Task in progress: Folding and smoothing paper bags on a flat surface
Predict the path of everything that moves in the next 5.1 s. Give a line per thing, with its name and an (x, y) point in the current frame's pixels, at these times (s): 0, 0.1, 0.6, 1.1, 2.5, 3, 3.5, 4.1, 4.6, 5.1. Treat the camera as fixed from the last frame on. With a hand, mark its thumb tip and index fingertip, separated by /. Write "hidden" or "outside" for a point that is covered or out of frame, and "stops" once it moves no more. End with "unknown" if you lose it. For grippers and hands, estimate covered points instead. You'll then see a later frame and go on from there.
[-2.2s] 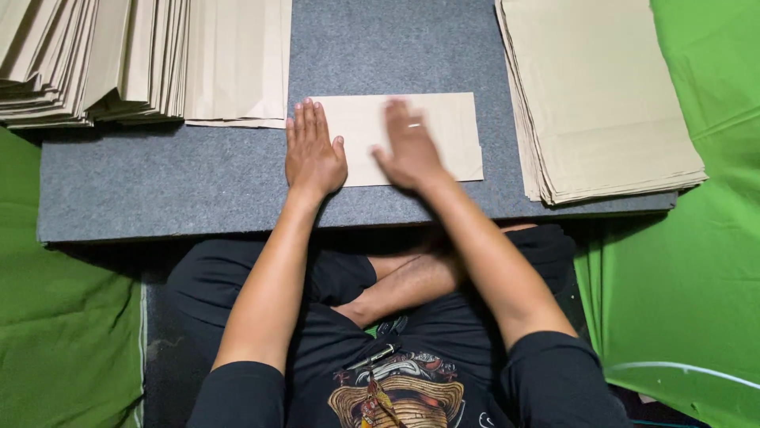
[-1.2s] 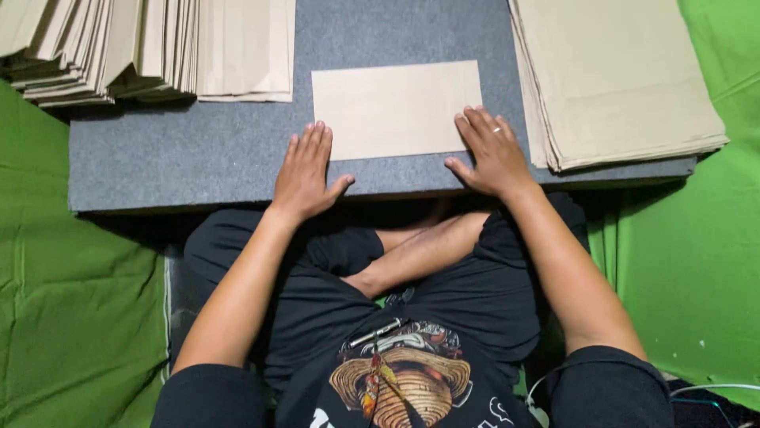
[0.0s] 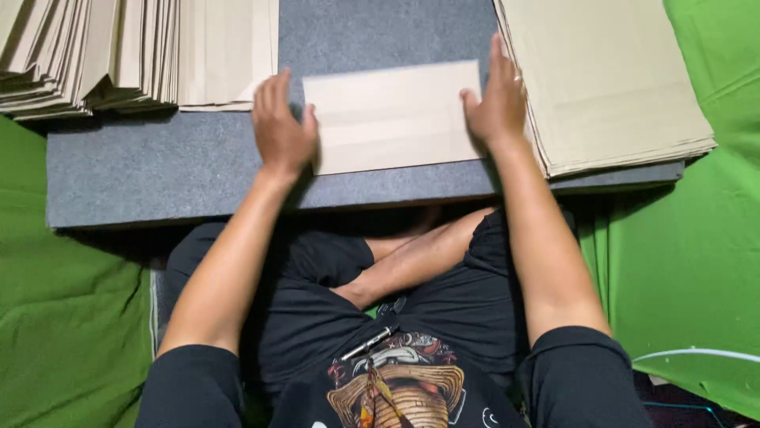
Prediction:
flat brown paper bag: (395, 118) (398, 124) (393, 124) (393, 124) (393, 124) (393, 124) (384, 136) (380, 136) (376, 76) (370, 88)
left hand: (309, 105)/(288, 70) (344, 120)/(337, 87) (363, 129)/(340, 96) (358, 132)/(334, 96) (350, 121)/(324, 88) (349, 123)/(323, 90) (342, 147)/(298, 126) (352, 215)/(355, 183) (400, 179)/(392, 143) (402, 194)/(388, 156)
right hand: (463, 91)/(501, 33) (443, 109)/(458, 65) (393, 130)/(415, 92) (394, 126)/(405, 85) (366, 132)/(378, 93) (423, 117)/(444, 81) (472, 139)/(484, 106) (416, 143)/(432, 107) (400, 183)/(399, 151) (425, 168)/(428, 140)

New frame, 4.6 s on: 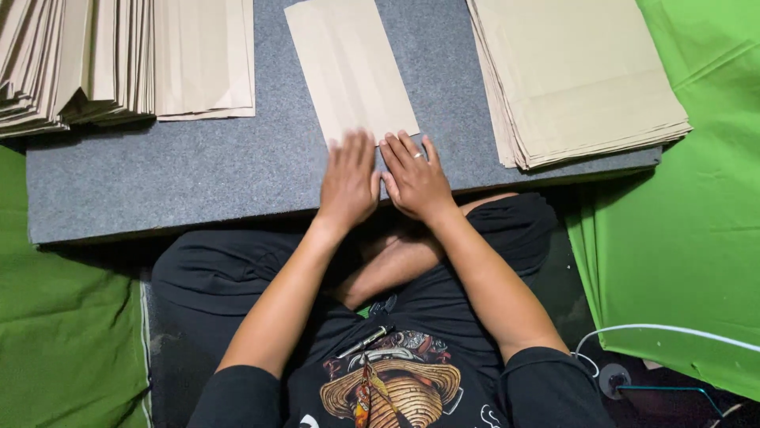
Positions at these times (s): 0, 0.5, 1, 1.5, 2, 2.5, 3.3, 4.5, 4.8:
left hand: (382, 172)/(373, 137) (385, 187)/(368, 149) (383, 188)/(360, 151) (404, 189)/(380, 144) (360, 192)/(331, 151) (331, 192)/(325, 154) (306, 93)/(293, 53) (352, 117)/(337, 78) (381, 140)/(348, 99)
right hand: (383, 176)/(380, 145) (407, 160)/(408, 132) (392, 174)/(394, 138) (404, 169)/(403, 134) (385, 172)/(382, 136) (344, 198)/(329, 159) (347, 197)/(331, 153) (384, 189)/(384, 153) (391, 196)/(388, 162)

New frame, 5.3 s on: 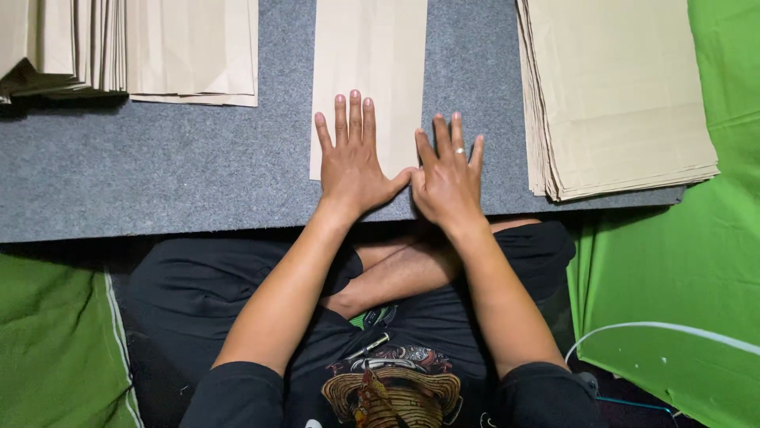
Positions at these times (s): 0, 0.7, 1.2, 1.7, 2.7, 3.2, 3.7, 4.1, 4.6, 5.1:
flat brown paper bag: (368, 86) (368, 86) (368, 86) (368, 86) (368, 86) (368, 86) (354, 80) (356, 96) stops
left hand: (414, 173)/(368, 102) (419, 173)/(369, 100) (397, 147)/(370, 99) (393, 141)/(390, 90) (399, 144)/(390, 91) (390, 137)/(389, 89) (390, 127)/(367, 79) (378, 149)/(371, 104) (371, 137)/(375, 94) (372, 136)/(374, 93)
right hand: (420, 172)/(418, 135) (425, 60)/(426, 21) (417, 55)/(436, 10) (396, 219)/(409, 174) (417, 30)/outside (415, 143)/(419, 97) (406, 221)/(414, 176) (391, 215)/(393, 171) (385, 218)/(394, 178) (392, 211)/(400, 170)

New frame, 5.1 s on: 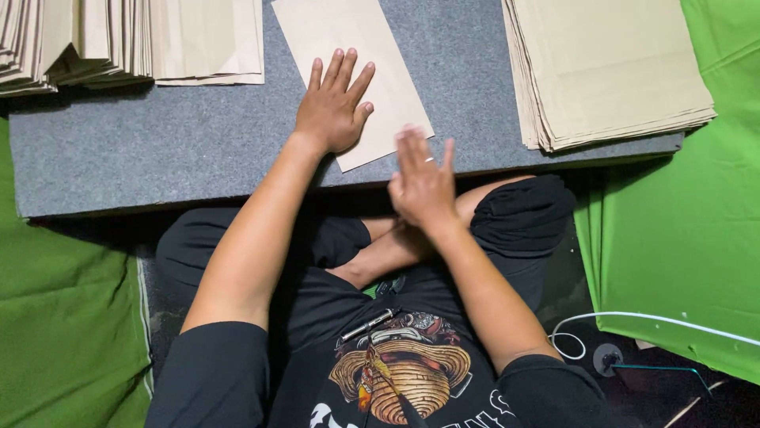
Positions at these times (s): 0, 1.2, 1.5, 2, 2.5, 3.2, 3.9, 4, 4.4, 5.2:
left hand: (372, 103)/(372, 65) (350, 93)/(354, 56) (348, 91)/(351, 50) (343, 84)/(331, 39) (366, 144)/(339, 102) (396, 204)/(386, 165) (395, 205)/(390, 168) (396, 206)/(389, 157) (395, 205)/(387, 154) (397, 208)/(389, 167)
right hand: (395, 175)/(399, 134) (391, 152)/(398, 111) (332, 179)/(333, 134) (347, 164)/(342, 118) (389, 136)/(390, 95) (363, 119)/(364, 75) (328, 113)/(318, 68) (334, 88)/(332, 47) (334, 68)/(331, 26) (292, 52)/(290, 10)

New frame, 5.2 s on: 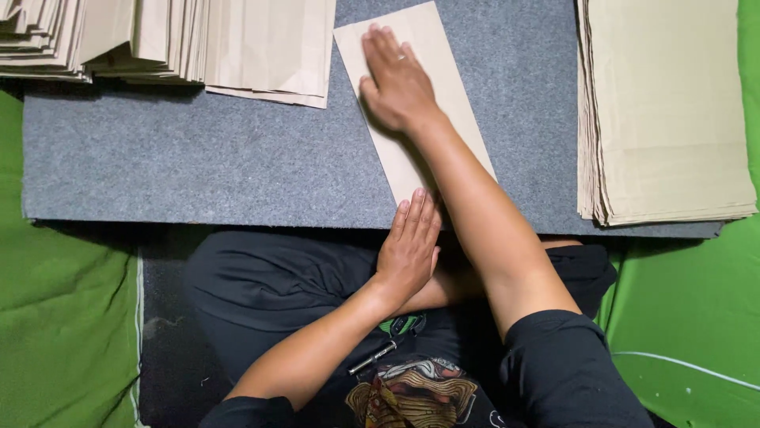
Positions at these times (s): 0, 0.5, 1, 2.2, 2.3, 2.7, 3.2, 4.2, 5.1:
flat brown paper bag: (416, 106) (416, 106) (416, 106) (474, 130) (470, 123) (466, 120) (466, 120) (461, 107) (417, 118)
left hand: (437, 251)/(438, 209) (437, 249)/(441, 199) (436, 251)/(443, 200) (493, 213)/(480, 160) (490, 193)/(484, 148) (451, 159)/(431, 110) (465, 168)/(446, 108) (440, 151)/(455, 138) (447, 182)/(416, 126)
right hand: (361, 78)/(364, 31) (373, 64)/(377, 19) (457, 91)/(469, 55) (524, 179)/(575, 144) (494, 184)/(523, 146) (480, 188)/(498, 152) (494, 182)/(519, 145) (627, 191)/(624, 146) (592, 170)/(592, 138)

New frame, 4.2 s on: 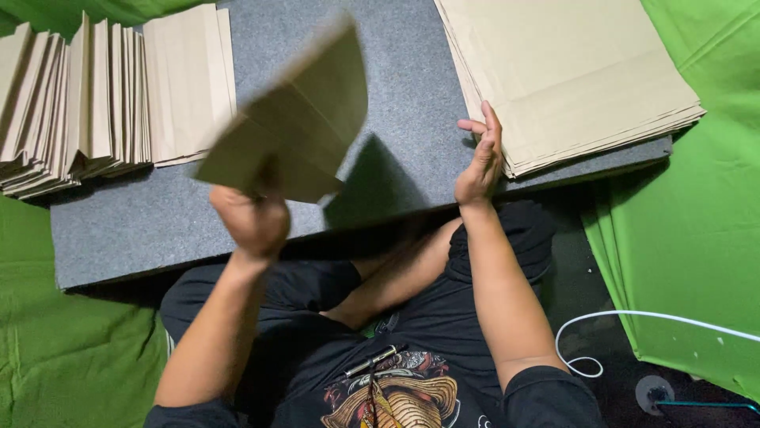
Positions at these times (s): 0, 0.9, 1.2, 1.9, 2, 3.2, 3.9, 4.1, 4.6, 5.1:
flat brown paper bag: (291, 119) (330, 139) (332, 137) (332, 137) (332, 137) (332, 137) (332, 137) (334, 139) (354, 161) (344, 152)
left hand: (269, 158)/(272, 144) (358, 184)/(322, 145) (378, 182)/(342, 143) (307, 116)/(278, 91) (308, 117)/(278, 92) (321, 106)/(292, 76) (368, 231)/(341, 170) (379, 242)/(353, 179) (395, 211)/(399, 187) (397, 208)/(374, 160)
right hand: (495, 142)/(489, 101) (467, 133)/(464, 105) (414, 152)/(422, 120) (361, 211)/(361, 169) (361, 210)/(361, 168) (375, 196)/(380, 155) (399, 176)/(418, 139) (402, 167)/(424, 132) (435, 160)/(429, 128) (391, 189)/(391, 166)

